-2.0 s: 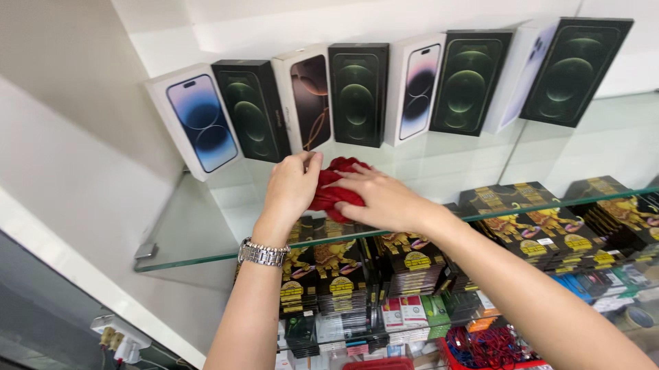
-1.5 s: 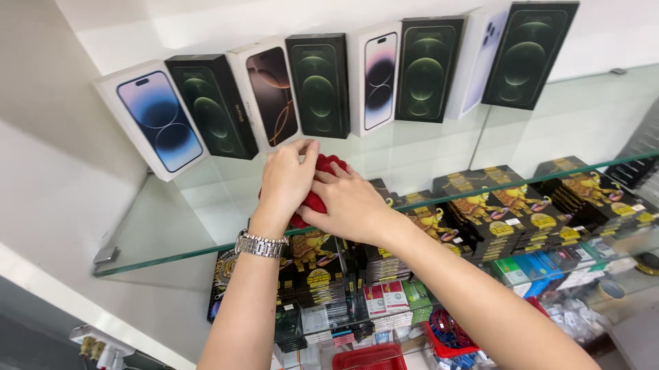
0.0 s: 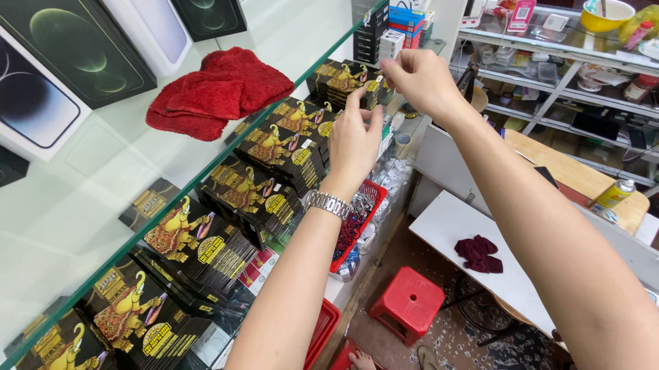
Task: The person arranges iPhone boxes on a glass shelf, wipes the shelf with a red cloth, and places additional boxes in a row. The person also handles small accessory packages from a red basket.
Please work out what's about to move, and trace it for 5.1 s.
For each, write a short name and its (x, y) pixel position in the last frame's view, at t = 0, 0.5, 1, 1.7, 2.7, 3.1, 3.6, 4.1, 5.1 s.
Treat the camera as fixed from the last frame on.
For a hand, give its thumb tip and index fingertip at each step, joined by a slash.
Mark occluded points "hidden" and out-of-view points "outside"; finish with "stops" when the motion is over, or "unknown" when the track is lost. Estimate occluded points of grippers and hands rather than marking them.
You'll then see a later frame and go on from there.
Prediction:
red cloth: (217, 92) (217, 92) (217, 92) (263, 38) outside outside outside outside outside
left hand: (381, 107)/(366, 89) (364, 122)/(349, 106) (352, 114)/(348, 114) outside (283, 6)/(282, 31) outside/(273, 0) outside outside outside
right hand: (385, 61)/(393, 80) (381, 79)/(385, 102) (371, 46)/(380, 65) (280, 69)/(268, 54) (266, 11)/outside outside outside outside outside

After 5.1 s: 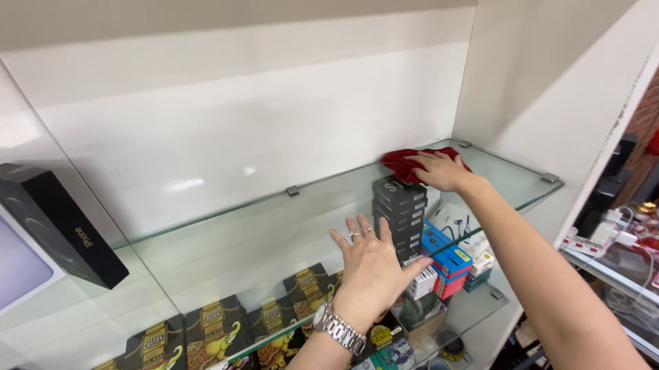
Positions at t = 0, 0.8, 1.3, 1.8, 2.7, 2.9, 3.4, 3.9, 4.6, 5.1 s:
red cloth: (420, 164) (509, 167) (370, 221) (334, 217) (239, 209) (216, 227) (253, 254) outside outside outside
left hand: (431, 262)/(375, 217) (428, 256)/(375, 215) (312, 221)/(286, 211) (159, 269)/(176, 282) (142, 328)/(126, 302) (147, 328)/(131, 302) (86, 331)/(93, 314) outside outside outside
right hand: (414, 172)/(408, 157) (508, 177)/(511, 168) (365, 244)/(365, 215) (312, 237)/(314, 209) (205, 227)/(213, 202) (196, 252)/(193, 227) (225, 297)/(218, 257) outside outside outside

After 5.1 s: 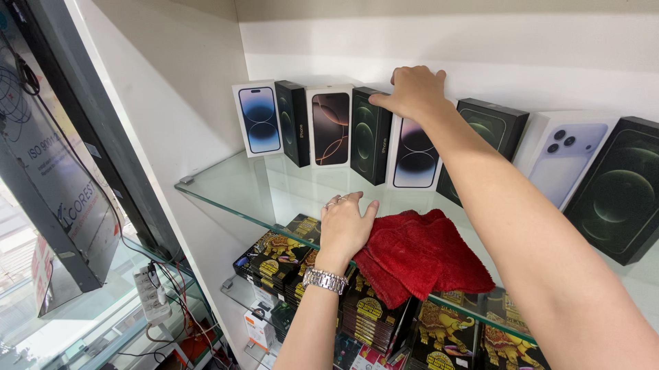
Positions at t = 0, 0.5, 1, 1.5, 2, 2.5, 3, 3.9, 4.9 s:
red cloth: (421, 254) (421, 254) (421, 254) (421, 254) (421, 254) (362, 226) (440, 259) outside outside
left hand: (375, 204)/(359, 195) (377, 204)/(360, 195) (378, 203)/(360, 195) (378, 203)/(360, 195) (369, 199)/(357, 192) (322, 177)/(323, 175) (457, 214)/(447, 208) outside outside
right hand: (374, 106)/(399, 94) (378, 101)/(387, 92) (378, 99)/(386, 100) (379, 100)/(387, 98) (380, 152)/(392, 138) (354, 239)/(349, 212) (425, 278)/(417, 246) outside outside

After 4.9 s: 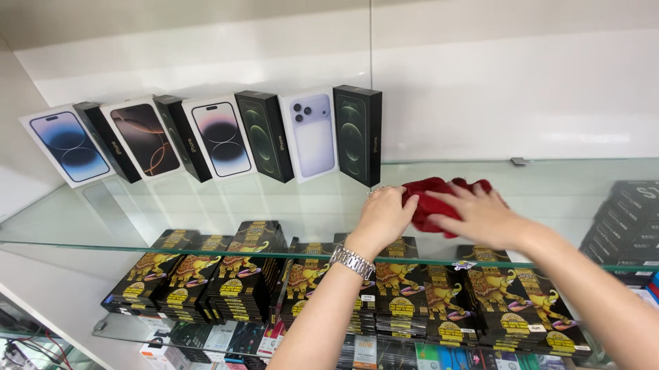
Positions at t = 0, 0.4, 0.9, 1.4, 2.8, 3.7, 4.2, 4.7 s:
red cloth: (443, 205) (453, 207) (459, 195) (575, 204) outside (647, 206) (605, 179) (576, 172)
left hand: (418, 196)/(403, 188) (428, 190)/(411, 183) (419, 193)/(397, 175) (460, 194)/(437, 180) (515, 206)/(486, 197) (449, 200)/(435, 188) (460, 195)/(434, 174) (593, 240)/(545, 198)
right hand: (435, 216)/(437, 187) (442, 225)/(441, 194) (455, 211)/(456, 183) (553, 213)/(549, 190) (645, 195)/outside (590, 199)/(602, 182) (544, 173)/(567, 156) (575, 184)/(569, 161)

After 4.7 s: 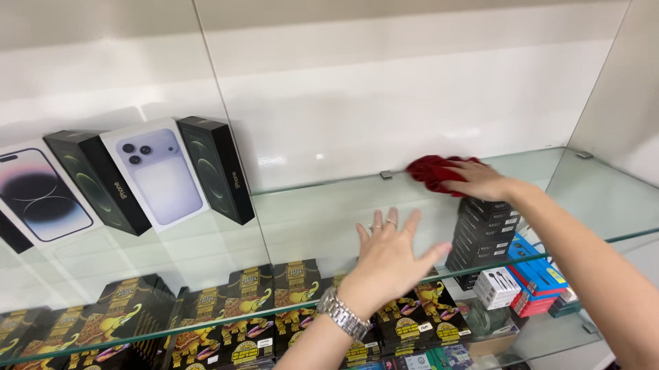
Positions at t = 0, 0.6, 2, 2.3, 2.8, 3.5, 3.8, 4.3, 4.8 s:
red cloth: (447, 175) (611, 191) (585, 164) (646, 191) (398, 242) (439, 227) (356, 251) (346, 230) (340, 211)
left hand: (450, 247)/(414, 209) (464, 284)/(431, 233) (524, 270)/(470, 221) (527, 270)/(474, 217) (375, 202)/(351, 188) (338, 224)/(333, 214) (337, 224)/(326, 209) (300, 232)/(291, 213) (302, 236)/(292, 214)
right hand: (445, 187)/(439, 166) (569, 188)/(600, 173) (577, 175)/(586, 171) (619, 197)/(639, 185) (374, 260)/(374, 229) (426, 244)/(428, 224) (344, 273)/(353, 242) (345, 257)/(340, 232) (332, 225)/(337, 201)

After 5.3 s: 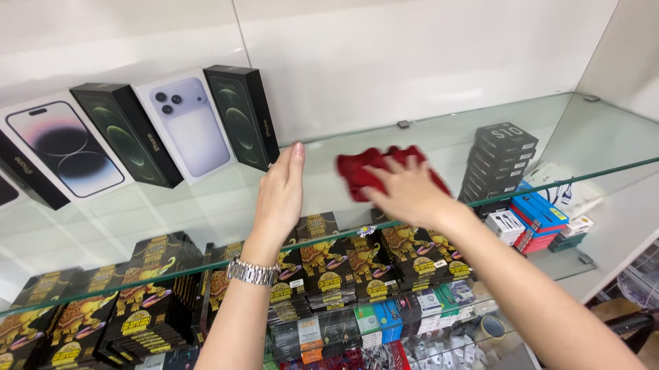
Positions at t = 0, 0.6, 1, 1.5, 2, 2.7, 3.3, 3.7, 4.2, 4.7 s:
red cloth: (389, 175) (473, 155) (378, 175) (343, 185) (466, 161) (500, 126) (463, 156) (463, 156) hidden hidden
left hand: (296, 146)/(299, 147) (368, 229)/(378, 232) (328, 249)/(310, 218) (317, 186)/(317, 167) (398, 173)/(380, 165) (342, 154)/(335, 158) (484, 206)/(483, 201) (449, 255)/(445, 246) (393, 259)/(393, 253) (336, 273)/(338, 265)
right hand: (371, 195)/(371, 172) (465, 169)/(471, 157) (367, 191)/(370, 163) (355, 209)/(347, 182) (473, 181)/(465, 159) (455, 124)/(472, 110) (495, 148)/(506, 142) (472, 262)/(473, 264) (409, 263)/(409, 255) (345, 260)/(346, 259)

